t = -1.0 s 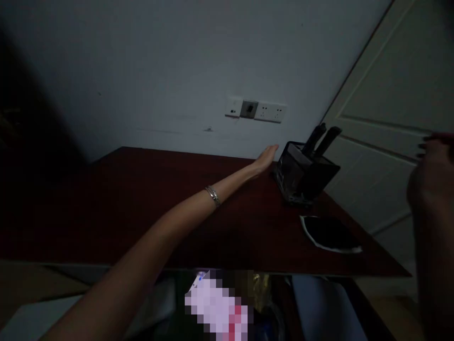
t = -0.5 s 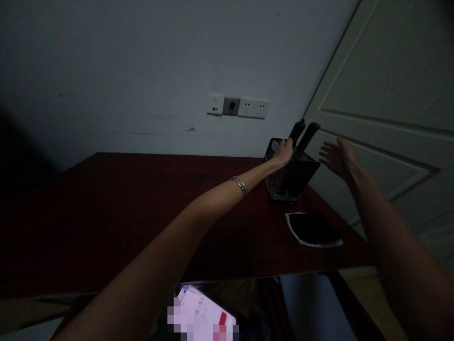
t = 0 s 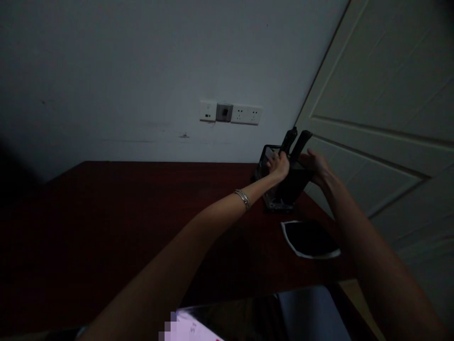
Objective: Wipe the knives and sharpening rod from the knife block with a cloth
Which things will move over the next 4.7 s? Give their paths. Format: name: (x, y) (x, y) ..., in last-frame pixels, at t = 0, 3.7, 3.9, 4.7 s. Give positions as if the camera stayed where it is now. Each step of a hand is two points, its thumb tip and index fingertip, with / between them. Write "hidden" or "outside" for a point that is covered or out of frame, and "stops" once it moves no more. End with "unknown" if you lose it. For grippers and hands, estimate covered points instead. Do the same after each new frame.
black knife block: (284, 179) (94, 176) stops
cleaver with black handle: (299, 147) (64, 139) stops
left hand: (283, 152)/(280, 150) outside/(36, 129) (93, 148)/(121, 151) (289, 240)/(280, 236)
right hand: (308, 151)/(295, 157) (170, 166)/(170, 165) (234, 188)/(232, 186) (315, 233)/(314, 229)

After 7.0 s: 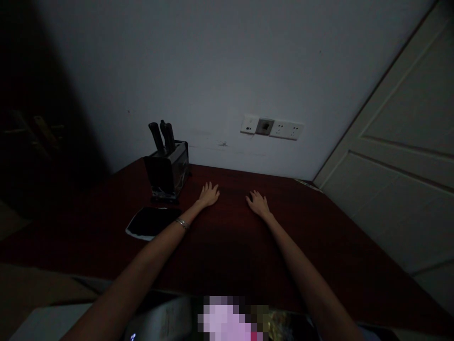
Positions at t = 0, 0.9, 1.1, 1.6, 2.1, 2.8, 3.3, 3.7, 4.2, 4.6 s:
cleaver with black handle: (157, 140) (157, 140) (157, 140) (157, 140) (157, 139) (155, 138) (155, 135) (148, 124) (132, 98) (148, 69)
left hand: (219, 192)/(217, 186) (219, 193)/(218, 187) (219, 192)/(218, 186) (153, 114)/(160, 106) unknown

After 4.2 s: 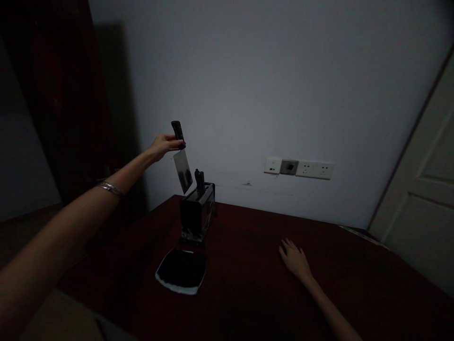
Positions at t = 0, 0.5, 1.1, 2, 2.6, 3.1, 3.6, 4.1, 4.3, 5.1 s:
black cloth with white edge: (181, 271) (181, 271) (181, 271) (181, 271) (181, 271) (181, 271) (207, 240) (227, 215) (248, 207) (279, 244)
cleaver with black handle: (182, 158) (198, 146) (258, 200) (267, 217) (270, 217) (272, 225) (268, 232) (264, 241) (261, 242) (266, 245)
left hand: (184, 142)/(184, 141) (202, 128)/(203, 125) (263, 201)/(263, 195) (266, 226)/(276, 221) (268, 242)/(282, 229) (200, 251)/(207, 248) unknown

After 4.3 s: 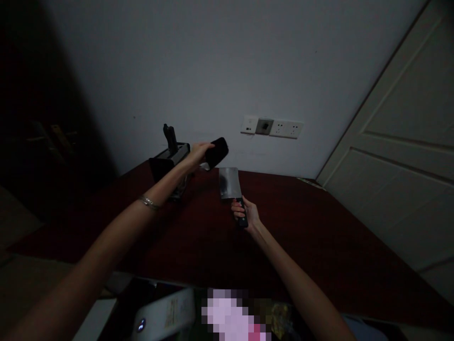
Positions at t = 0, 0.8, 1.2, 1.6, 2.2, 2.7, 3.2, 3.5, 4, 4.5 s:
black cloth with white edge: (216, 153) (243, 184) (243, 184) (244, 181) (238, 167) (235, 163) (240, 161) (242, 161) (243, 160) (244, 153)
left hand: (214, 147)/(213, 151) (236, 193)/(246, 186) (238, 189)/(244, 185) (240, 192)/(243, 175) (238, 182)/(237, 167) (238, 178)/(234, 164) (241, 177)/(238, 162) (243, 178)/(240, 163) (239, 181)/(238, 164) (236, 180)/(235, 163)

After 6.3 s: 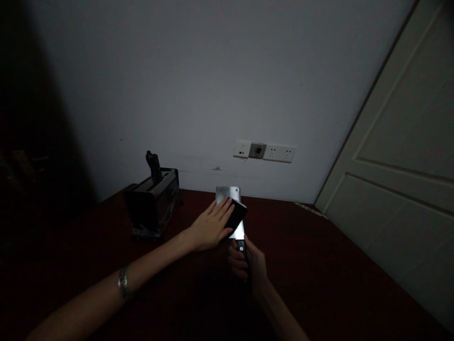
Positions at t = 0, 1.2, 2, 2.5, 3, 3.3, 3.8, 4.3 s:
black cloth with white edge: (236, 214) (240, 217) (233, 200) (235, 202) (223, 198) (229, 210) (239, 219) (249, 217)
cleaver with black handle: (237, 232) (232, 232) (225, 235) (229, 231) (230, 228) (236, 226) (235, 230) (238, 226)
left hand: (231, 227)/(233, 204) (239, 232)/(240, 208) (235, 213)/(235, 195) (232, 212)/(235, 194) (221, 208)/(224, 191) (225, 223)/(229, 203) (236, 235)/(238, 211) (246, 232)/(251, 209)

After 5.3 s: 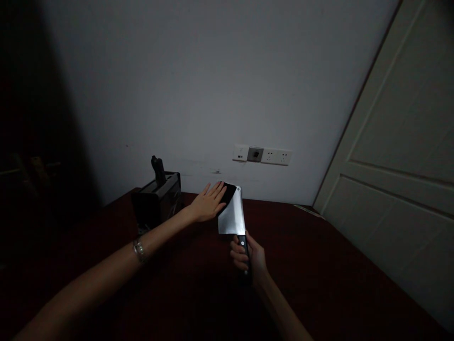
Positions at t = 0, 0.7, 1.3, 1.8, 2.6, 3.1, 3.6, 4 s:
black cloth with white edge: (226, 194) (241, 213) (210, 189) (214, 240) (204, 244) (204, 244) (204, 244) (214, 243)
cleaver with black handle: (233, 222) (237, 224) (227, 223) (237, 215) (237, 210) (234, 211) (218, 205) (213, 207)
left hand: (226, 205)/(228, 189) (238, 228)/(241, 207) (208, 192)/(209, 186) (215, 239)/(218, 228) (231, 221)/(238, 238) (227, 222)/(231, 239) (210, 212)/(215, 230) (203, 215)/(203, 232)
right hand: (244, 232)/(240, 242) (244, 231)/(239, 242) (239, 233)/(234, 244) (242, 224)/(237, 232) (235, 221)/(230, 225) (232, 223)/(225, 228) (233, 242)/(229, 241) (220, 256)/(209, 252)

